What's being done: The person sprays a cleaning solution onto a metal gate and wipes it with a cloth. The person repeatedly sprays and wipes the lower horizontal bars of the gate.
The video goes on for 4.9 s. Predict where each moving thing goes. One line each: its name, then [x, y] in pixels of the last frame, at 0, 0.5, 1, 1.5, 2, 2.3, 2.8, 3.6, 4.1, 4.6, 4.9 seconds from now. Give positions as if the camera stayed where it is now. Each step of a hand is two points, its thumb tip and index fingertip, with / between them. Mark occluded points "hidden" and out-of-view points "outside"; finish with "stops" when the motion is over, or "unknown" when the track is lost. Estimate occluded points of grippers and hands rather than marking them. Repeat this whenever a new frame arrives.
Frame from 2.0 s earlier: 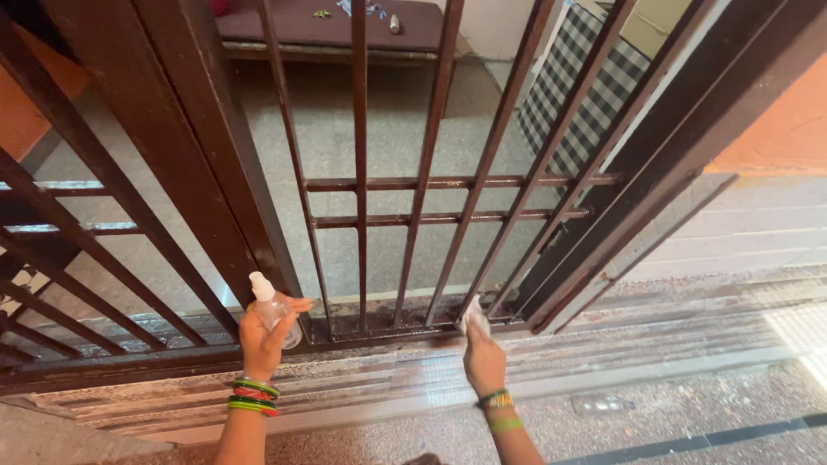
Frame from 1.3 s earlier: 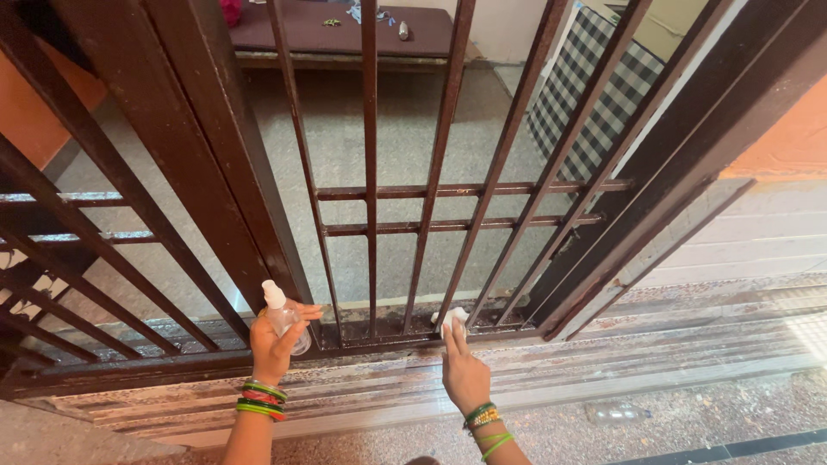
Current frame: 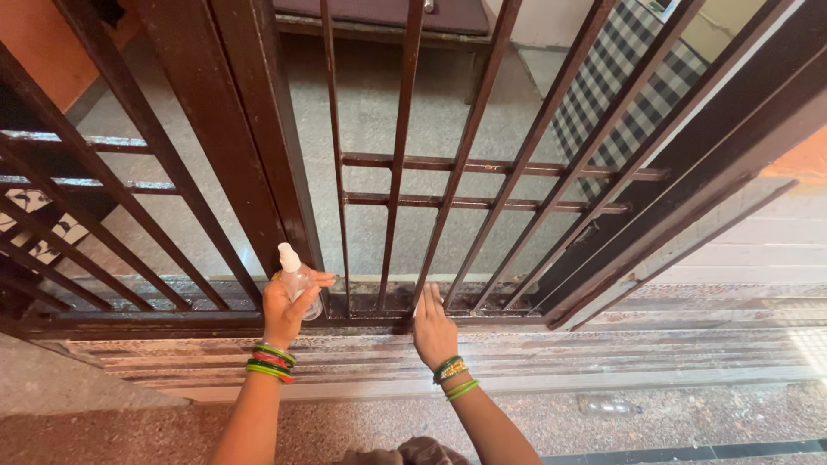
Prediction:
small white cloth: [424, 298] [424, 301] [418, 314] [398, 301] [399, 303] [387, 311] [366, 309] [416, 290] [387, 276] [452, 295] [432, 221]
right hand: [424, 315]/[425, 288] [414, 317]/[422, 290] [429, 328]/[418, 307] [397, 321]/[392, 294] [397, 318]/[393, 303] [393, 337]/[380, 305] [369, 331]/[361, 303] [426, 313]/[423, 283] [387, 273]/[386, 267] [454, 309]/[456, 290] [445, 221]/[451, 202]

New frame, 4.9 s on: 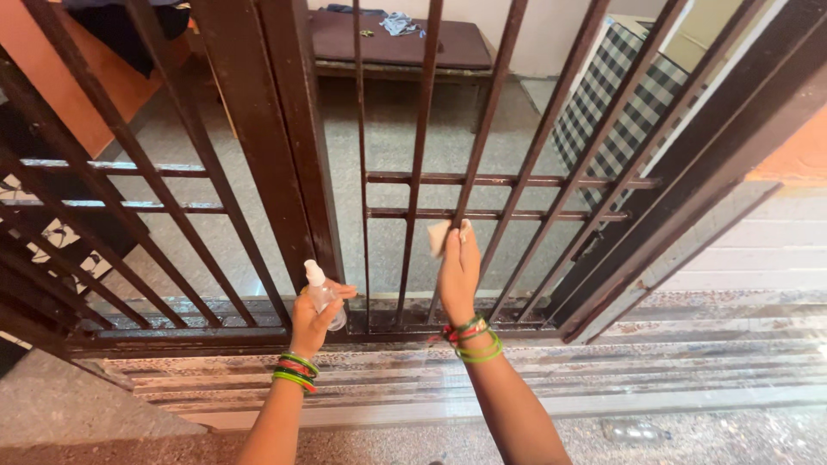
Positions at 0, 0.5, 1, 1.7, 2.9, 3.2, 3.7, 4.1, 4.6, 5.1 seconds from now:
small clear spray bottle with white nozzle: [323, 296] [321, 297] [321, 301] [318, 297] [314, 298] [313, 298] [308, 298] [326, 293] [298, 266] [294, 269]
small white cloth: [443, 235] [421, 312] [506, 290] [456, 311] [484, 307] [556, 327] [560, 245] [511, 302] [622, 230] [550, 293]
left hand: [339, 300]/[340, 289] [337, 298]/[338, 289] [337, 302]/[338, 292] [334, 298]/[334, 288] [331, 298]/[332, 288] [328, 299]/[330, 288] [322, 300]/[325, 289] [347, 294]/[339, 283] [315, 269]/[315, 264] [311, 271]/[310, 263]
right hand: [455, 234]/[460, 217] [431, 308]/[428, 302] [513, 302]/[506, 283] [463, 316]/[459, 306] [493, 309]/[483, 313] [571, 339]/[564, 329] [566, 245]/[554, 245] [525, 304]/[515, 303] [626, 237]/[618, 218] [542, 285]/[539, 282]

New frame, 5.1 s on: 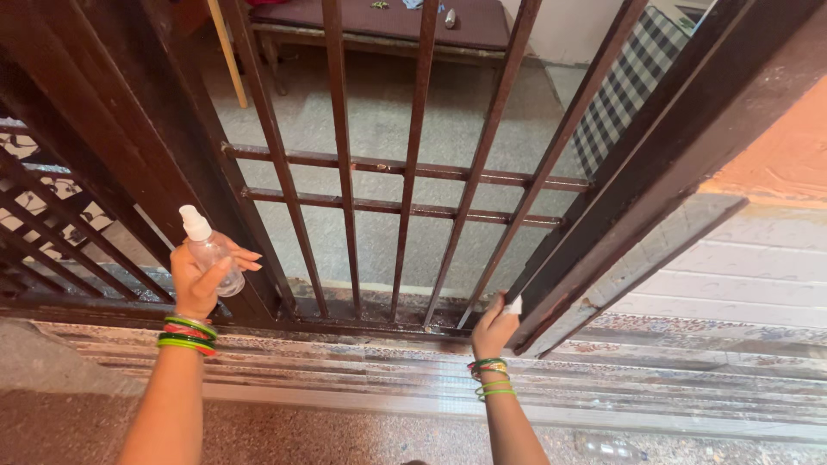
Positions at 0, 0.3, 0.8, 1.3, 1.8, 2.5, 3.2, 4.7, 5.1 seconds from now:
small clear spray bottle with white nozzle: [209, 252] [212, 252] [211, 252] [210, 251] [213, 246] [214, 251] [211, 248] [218, 255] [229, 256]
small white cloth: [509, 306] [502, 336] [514, 336] [468, 311] [469, 320] [439, 339] [434, 323] [407, 311] [414, 310]
left hand: [226, 257]/[232, 247] [228, 256]/[233, 247] [228, 257]/[233, 246] [227, 256]/[232, 244] [231, 253]/[237, 243] [230, 257]/[235, 246] [228, 253]/[234, 242] [234, 261]/[241, 249] [246, 260]/[253, 253]
right hand: [501, 296]/[499, 292] [494, 335]/[499, 321] [513, 362]/[519, 342] [471, 333]/[470, 309] [474, 342]/[472, 320] [455, 344]/[455, 327] [444, 346]/[440, 318] [406, 338]/[408, 298] [402, 341]/[415, 296]

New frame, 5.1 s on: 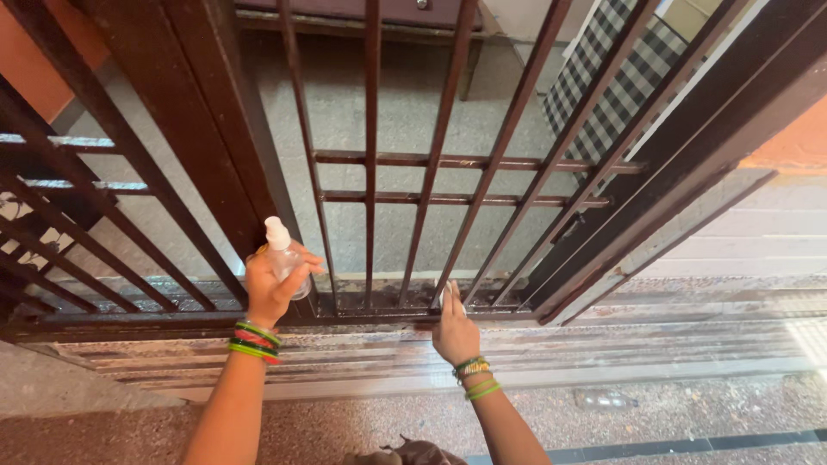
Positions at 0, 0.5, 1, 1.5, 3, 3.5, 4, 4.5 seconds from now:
small clear spray bottle with white nozzle: [286, 261] [293, 258] [292, 259] [292, 258] [299, 261] [303, 259] [309, 257] [311, 256]
small white cloth: [450, 296] [424, 308] [421, 306] [416, 306] [391, 300] [391, 296] [397, 295] [361, 297]
left hand: [305, 263]/[307, 255] [312, 263]/[310, 256] [311, 261]/[311, 256] [314, 262]/[312, 256] [320, 265]/[320, 260] [325, 266]/[317, 258] stops
right hand: [441, 327]/[451, 283] [402, 352]/[419, 305] [403, 353]/[412, 302] [401, 347]/[405, 304] [370, 335]/[380, 290] [373, 333]/[381, 286] [374, 332]/[392, 287] [339, 324]/[352, 282]

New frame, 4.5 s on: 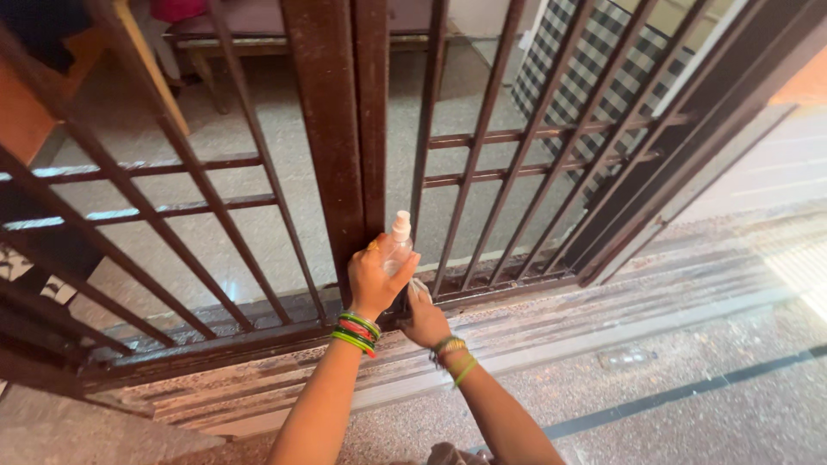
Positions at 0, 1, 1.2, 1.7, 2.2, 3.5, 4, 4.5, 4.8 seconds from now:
small clear spray bottle with white nozzle: [397, 249] [393, 262] [387, 258] [377, 260] [372, 259] [365, 269] stops
small white cloth: [417, 291] [456, 307] [444, 286] [475, 303] [471, 291] [520, 287] [521, 286] [540, 268] [564, 294]
left hand: [417, 253]/[402, 247] [413, 262]/[404, 254] [409, 262]/[400, 254] [398, 262]/[391, 254] [391, 260]/[386, 253] [384, 272]/[379, 262] stops
right hand: [400, 321]/[407, 278] [445, 347]/[449, 300] [447, 320]/[441, 278] [473, 335]/[474, 291] [485, 322]/[476, 283] [508, 319]/[523, 274] [517, 321]/[524, 278] [533, 296]/[537, 259] [546, 313]/[569, 279]

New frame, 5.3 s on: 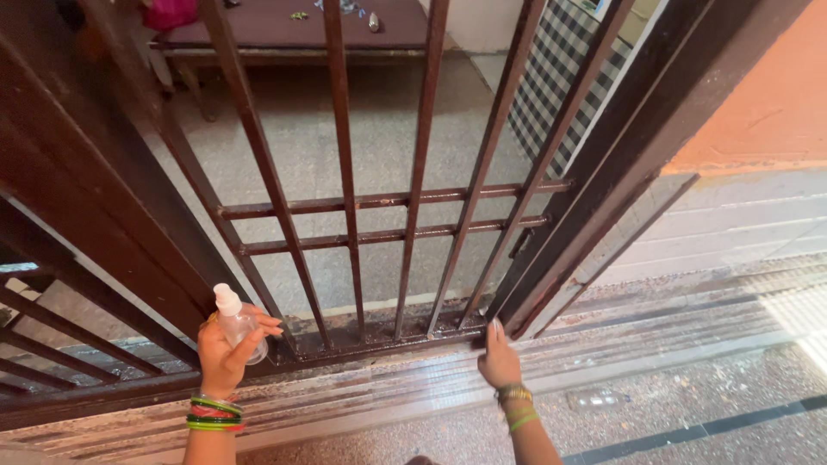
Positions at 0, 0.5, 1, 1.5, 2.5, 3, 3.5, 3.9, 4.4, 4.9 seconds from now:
small clear spray bottle with white nozzle: [239, 325] [246, 328] [245, 327] [252, 325] [266, 324] [272, 323] [257, 323] [245, 324] stops
small white cloth: [496, 329] [500, 366] [459, 340] [433, 320] [388, 318] [353, 325] [418, 315] [326, 329] [463, 315] [309, 337]
left hand: [260, 329]/[259, 313] [265, 333]/[264, 317] [265, 331]/[263, 316] [275, 334]/[270, 318] [285, 338]/[274, 317] [290, 335]/[277, 315] [280, 333]/[272, 318] [264, 332]/[266, 320] stops
right hand: [485, 353]/[491, 317] [486, 371]/[499, 350] [442, 349]/[471, 329] [408, 354]/[429, 341] [363, 359]/[392, 352] [324, 371]/[346, 351] [390, 348]/[418, 352] [304, 370]/[316, 329] [441, 337]/[453, 310] [305, 403]/[309, 360]

